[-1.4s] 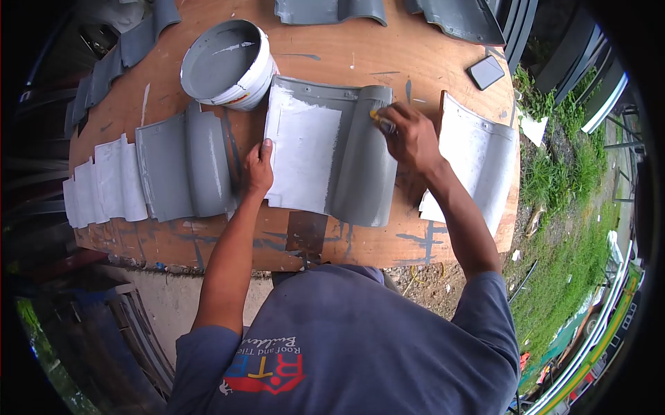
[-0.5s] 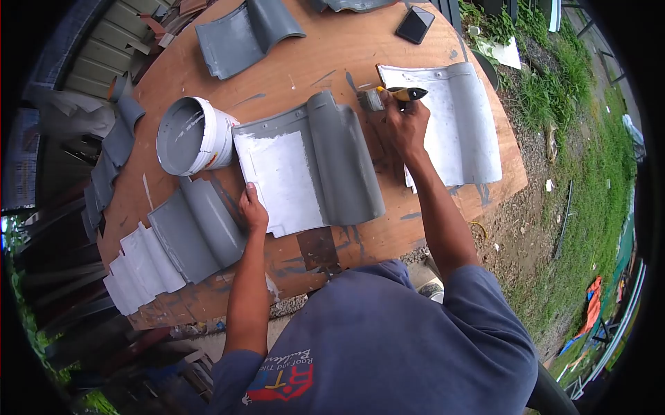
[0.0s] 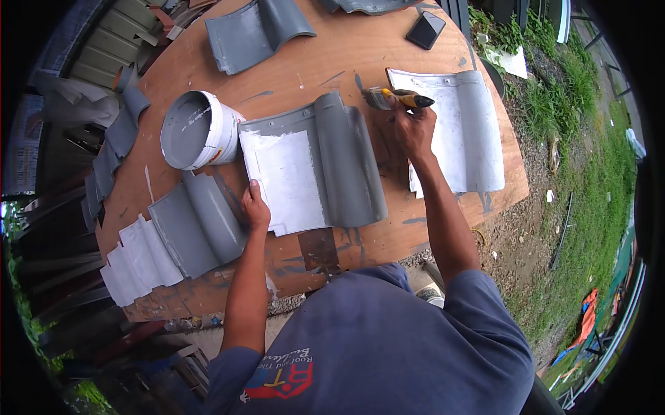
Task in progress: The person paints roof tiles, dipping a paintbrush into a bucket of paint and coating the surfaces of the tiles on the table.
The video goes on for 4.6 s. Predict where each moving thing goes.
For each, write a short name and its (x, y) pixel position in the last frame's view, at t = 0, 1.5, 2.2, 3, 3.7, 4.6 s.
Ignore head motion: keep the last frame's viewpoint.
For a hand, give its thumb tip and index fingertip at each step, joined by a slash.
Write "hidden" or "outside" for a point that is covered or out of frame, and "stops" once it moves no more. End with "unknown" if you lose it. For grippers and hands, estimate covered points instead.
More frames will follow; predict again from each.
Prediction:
yellow and black paintbrush: (396, 99) (295, 101) (268, 112) (256, 145) (168, 141) (287, 150)
left hand: (252, 180)/(257, 182) (238, 280)/(235, 279) (222, 287)/(220, 296) stops
right hand: (391, 97)/(391, 95) (289, 106)/(295, 102) (262, 109)/(271, 112) (250, 147)/(256, 141) (159, 146)/(175, 136) (284, 149)/(286, 141)

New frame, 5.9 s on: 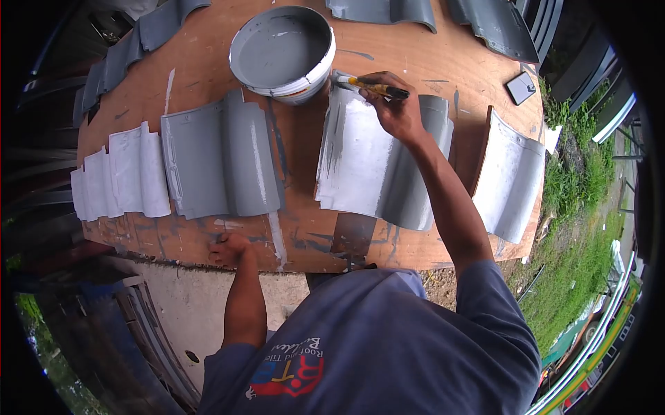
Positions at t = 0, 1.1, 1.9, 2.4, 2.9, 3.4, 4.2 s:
yellow and black paintbrush: (367, 86) (353, 104) (341, 198) (338, 224) (333, 220) (332, 199) (358, 153)
right hand: (362, 92)/(364, 81) (350, 114)/(347, 105) (349, 205)/(340, 195) (351, 241)/(331, 219) (344, 238)/(329, 216) (336, 205)/(326, 195) (357, 149)/(356, 149)

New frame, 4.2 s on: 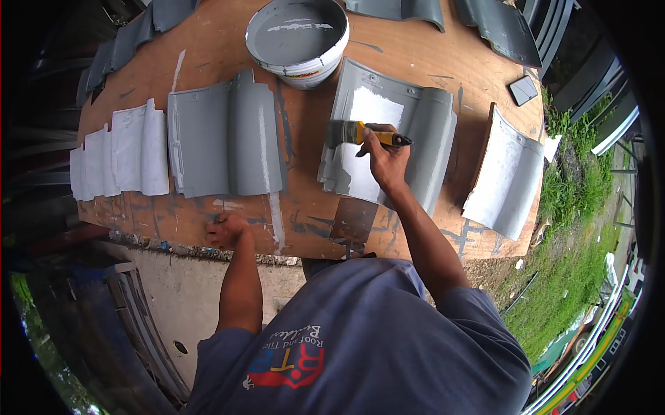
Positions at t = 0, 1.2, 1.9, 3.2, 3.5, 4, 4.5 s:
yellow and black paintbrush: (366, 134) (366, 127) (383, 84) (347, 199) (360, 203) (374, 189) (408, 99)
right hand: (365, 129)/(364, 130) (366, 133)/(363, 126) (382, 91)/(381, 82) (360, 201)/(351, 201) (372, 215)/(362, 211) (373, 198)/(373, 194) (406, 102)/(403, 94)

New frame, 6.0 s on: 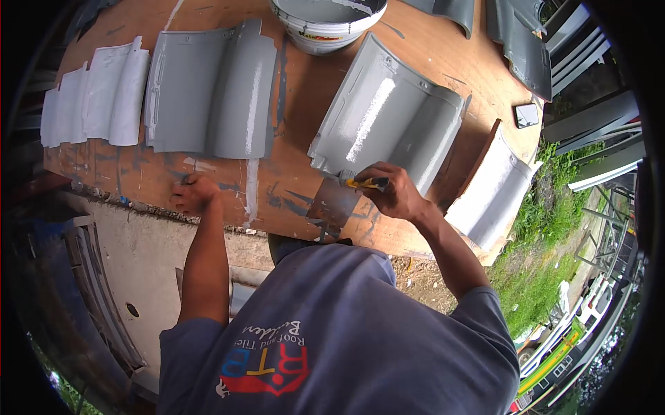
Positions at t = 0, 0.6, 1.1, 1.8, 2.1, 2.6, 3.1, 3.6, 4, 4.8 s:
yellow and black paintbrush: (362, 183) (413, 76) (417, 81) (399, 95) (395, 102) (424, 111) (480, 87) (410, 87) (369, 227) (378, 244)
left hand: (187, 179)/(177, 189) (187, 179)/(176, 188) (187, 179)/(177, 189) (187, 180)/(177, 189) (187, 179)/(177, 188) (187, 180)/(177, 189) (189, 181)/(179, 190) (189, 180)/(180, 189) (198, 188)/(189, 184) (198, 186)/(197, 178)
right hand: (363, 190)/(359, 180) (411, 79)/(414, 73) (413, 85)/(416, 80) (397, 97)/(400, 93) (392, 108)/(395, 98) (418, 115)/(424, 106) (470, 83)/(474, 92) (406, 87)/(414, 86) (366, 225)/(375, 220) (386, 248)/(386, 243)

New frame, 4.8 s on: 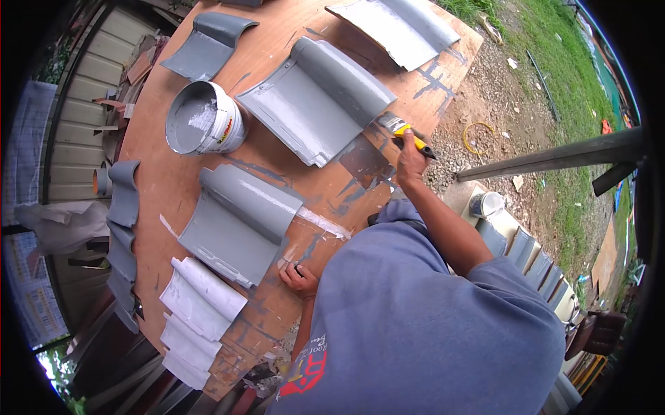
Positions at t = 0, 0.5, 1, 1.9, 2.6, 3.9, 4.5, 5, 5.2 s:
yellow and black paintbrush: (404, 135) (372, 155) (349, 169) (321, 163) (377, 153) (411, 126) (402, 132) (433, 117) (415, 112)
right hand: (409, 129)/(407, 128) (372, 153)/(375, 153) (351, 162)/(351, 163) (319, 168)/(319, 166) (376, 151)/(380, 150) (414, 120)/(415, 122) (405, 126)/(403, 127) (433, 114)/(430, 117) (412, 108)/(410, 111)

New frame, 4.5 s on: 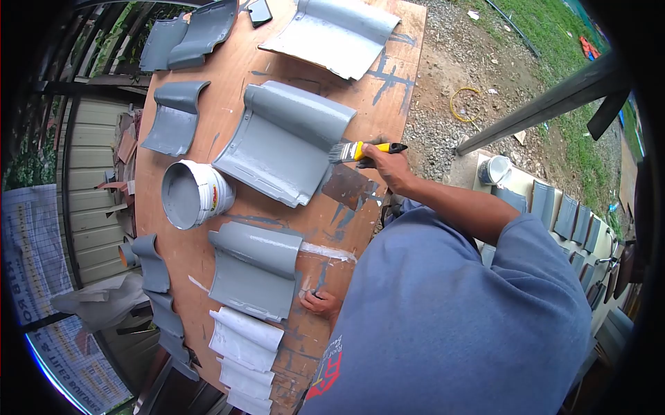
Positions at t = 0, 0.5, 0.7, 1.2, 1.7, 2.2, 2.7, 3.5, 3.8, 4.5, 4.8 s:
yellow and black paintbrush: (364, 151) (392, 121) (376, 120) (374, 130) (381, 129) (392, 127) (363, 156) (366, 111) (357, 93) (156, 173) (167, 206)
right hand: (363, 145)/(365, 145) (391, 120)/(390, 121) (372, 118)/(372, 121) (378, 121)/(375, 124) (382, 123)/(379, 126) (387, 122)/(385, 124) (360, 152)/(360, 153) (362, 104)/(367, 111) (359, 79)/(364, 85) (149, 174)/(156, 171) (164, 212)/(167, 204)

